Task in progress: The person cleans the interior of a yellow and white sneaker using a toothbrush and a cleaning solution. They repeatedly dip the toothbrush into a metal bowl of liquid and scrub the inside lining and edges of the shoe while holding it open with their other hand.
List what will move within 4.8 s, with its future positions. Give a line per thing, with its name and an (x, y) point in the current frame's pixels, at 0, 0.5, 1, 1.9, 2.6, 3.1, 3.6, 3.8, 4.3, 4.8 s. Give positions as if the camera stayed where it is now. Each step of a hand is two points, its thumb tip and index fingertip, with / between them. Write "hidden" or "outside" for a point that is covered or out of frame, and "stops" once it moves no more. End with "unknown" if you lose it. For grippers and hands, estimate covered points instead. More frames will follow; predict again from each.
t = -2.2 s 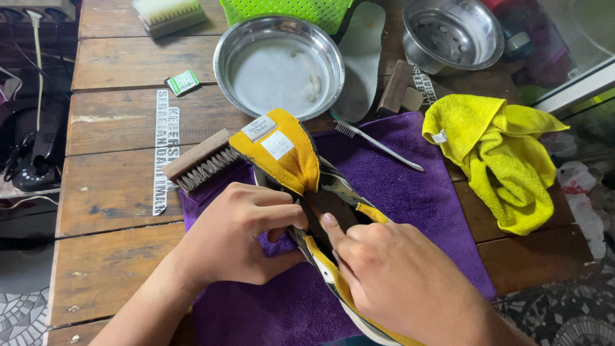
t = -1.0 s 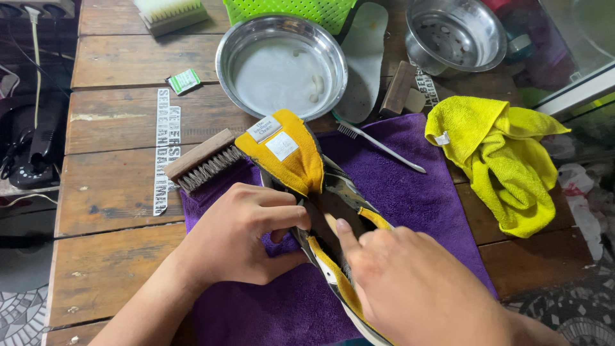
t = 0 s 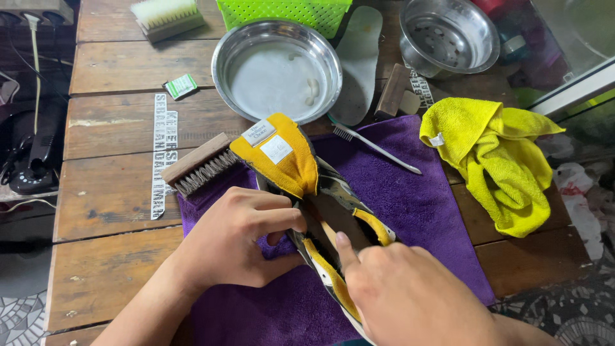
yellow-lined sneaker: (331, 226) (330, 225) (329, 226) (324, 222) (332, 227) (331, 224) (328, 214) stops
bamboo toothbrush: (327, 231) (320, 218) (326, 235) (327, 223) (362, 262) (392, 75) (351, 75) stops
left hand: (313, 251)/(299, 240) (314, 251)/(298, 240) (310, 249)/(296, 240) (301, 251)/(294, 243) stops
right hand: (361, 279)/(333, 229) (349, 265)/(329, 223) (368, 279)/(331, 229) (367, 266)/(337, 222) (396, 298)/(366, 261) (417, 97)/(401, 76) (366, 74)/(360, 70) (361, 76)/(358, 69) (360, 77)/(355, 72) (357, 80)/(356, 74)

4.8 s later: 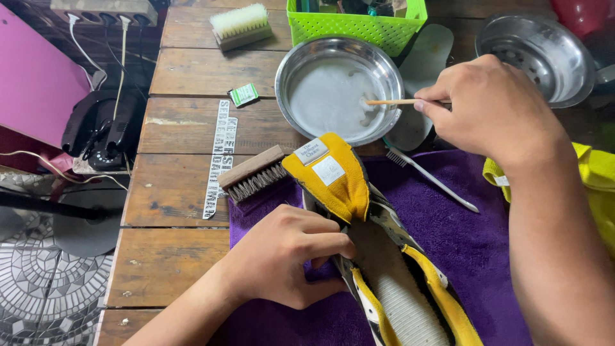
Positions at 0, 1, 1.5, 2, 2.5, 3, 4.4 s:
left hand: (345, 278)/(347, 263) (347, 279)/(349, 262) (350, 277)/(351, 263) (348, 277)/(350, 263) (352, 276)/(350, 263) (353, 273)/(351, 259) (342, 258)/(342, 245)
right hand: (421, 106)/(420, 99) (431, 100)/(425, 98) (427, 100)/(421, 98) (427, 99)/(421, 98) (428, 103)/(420, 101) (440, 97)/(433, 97) (423, 102)/(415, 98)

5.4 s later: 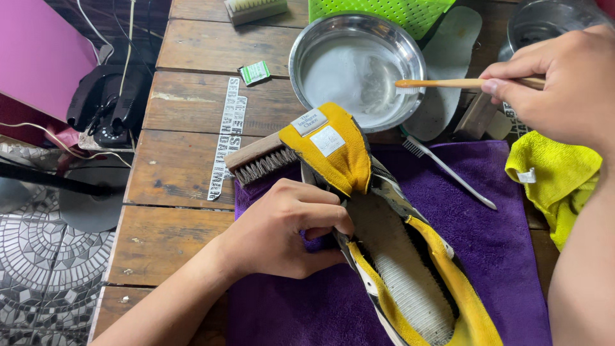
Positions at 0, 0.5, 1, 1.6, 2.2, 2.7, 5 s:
yellow-lined sneaker: (382, 227) (383, 227) (385, 232) (388, 232) (385, 233) (380, 217) (373, 207)
bamboo toothbrush: (463, 84) (472, 79) (498, 155) (528, 243) (412, 265) (388, 251) (400, 258)
left hand: (348, 248)/(346, 240) (345, 244)/(340, 242) (351, 249)/(348, 240) (348, 253)/(350, 238) (360, 272)/(352, 240) (356, 270)/(352, 238) (342, 265)/(346, 244)

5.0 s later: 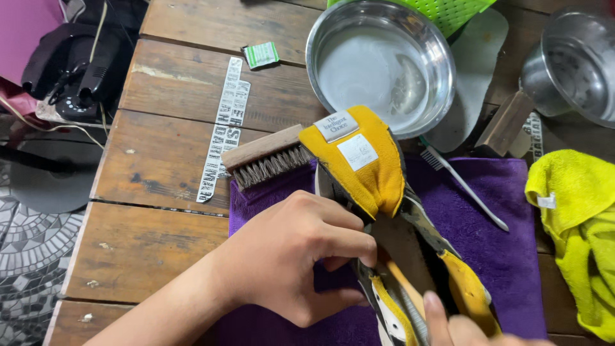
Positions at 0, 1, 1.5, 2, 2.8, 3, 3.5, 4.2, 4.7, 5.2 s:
yellow-lined sneaker: (400, 238) (395, 238) (401, 246) (400, 252) (397, 248) (401, 246) (403, 250) (420, 263) (416, 261) (412, 271)
bamboo toothbrush: (404, 282) (396, 255) (393, 243) (409, 268) (416, 246) (424, 264) (407, 246) (374, 235) (380, 234) (379, 227)
left hand: (360, 304)/(368, 280) (361, 303)/(369, 276) (365, 303)/(367, 275) (363, 306)/(371, 278) (363, 305)/(369, 278) (365, 302)/(370, 277) (367, 302)/(371, 279) (381, 309)/(370, 288) (379, 309)/(373, 286) (370, 317)/(371, 290)

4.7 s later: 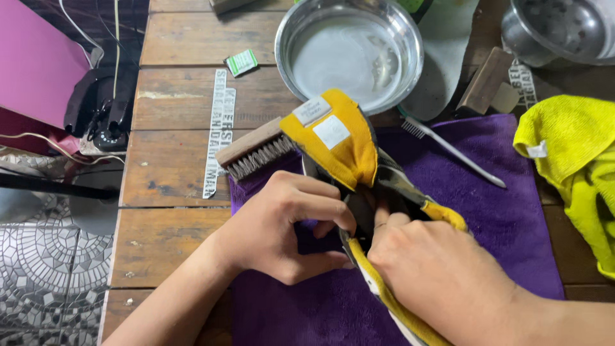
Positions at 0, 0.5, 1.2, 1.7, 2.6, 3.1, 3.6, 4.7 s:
yellow-lined sneaker: (384, 213) (378, 222) (376, 220) (375, 222) (383, 222) (380, 227) (389, 225) (369, 201)
bamboo toothbrush: (371, 201) (369, 194) (370, 220) hidden hidden hidden hidden (453, 75)
left hand: (354, 260)/(347, 240) (346, 267)/(344, 243) (346, 267)/(339, 245) (356, 269)/(343, 245) (357, 272)/(337, 246) (356, 278)/(339, 243) (357, 277)/(352, 238) (354, 254)/(343, 228)
right hand: (396, 236)/(383, 229) (402, 233)/(382, 221) (408, 257)/(375, 221) (386, 235)/(378, 232) (388, 237)/(377, 232) (400, 254)/(399, 260) unknown

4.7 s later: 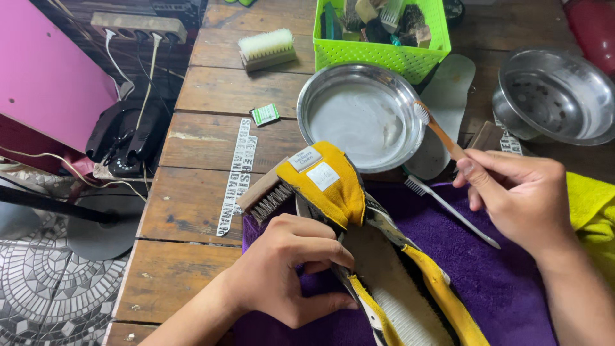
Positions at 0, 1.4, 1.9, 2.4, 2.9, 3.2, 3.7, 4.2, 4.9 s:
yellow-lined sneaker: (375, 252) (368, 239) (368, 240) (368, 241) (371, 245) (373, 248) stops
bamboo toothbrush: (450, 144) (426, 148) (419, 145) (412, 143) (409, 142) (405, 139) (440, 145) (461, 150) (422, 140)
right hand: (460, 162)/(452, 174) (452, 171)/(437, 150) (443, 164)/(428, 149) (430, 158)/(421, 153) (427, 160)/(415, 148) (427, 161)/(413, 146) (463, 162)/(451, 151) (493, 167)/(481, 153) (449, 160)/(432, 146)

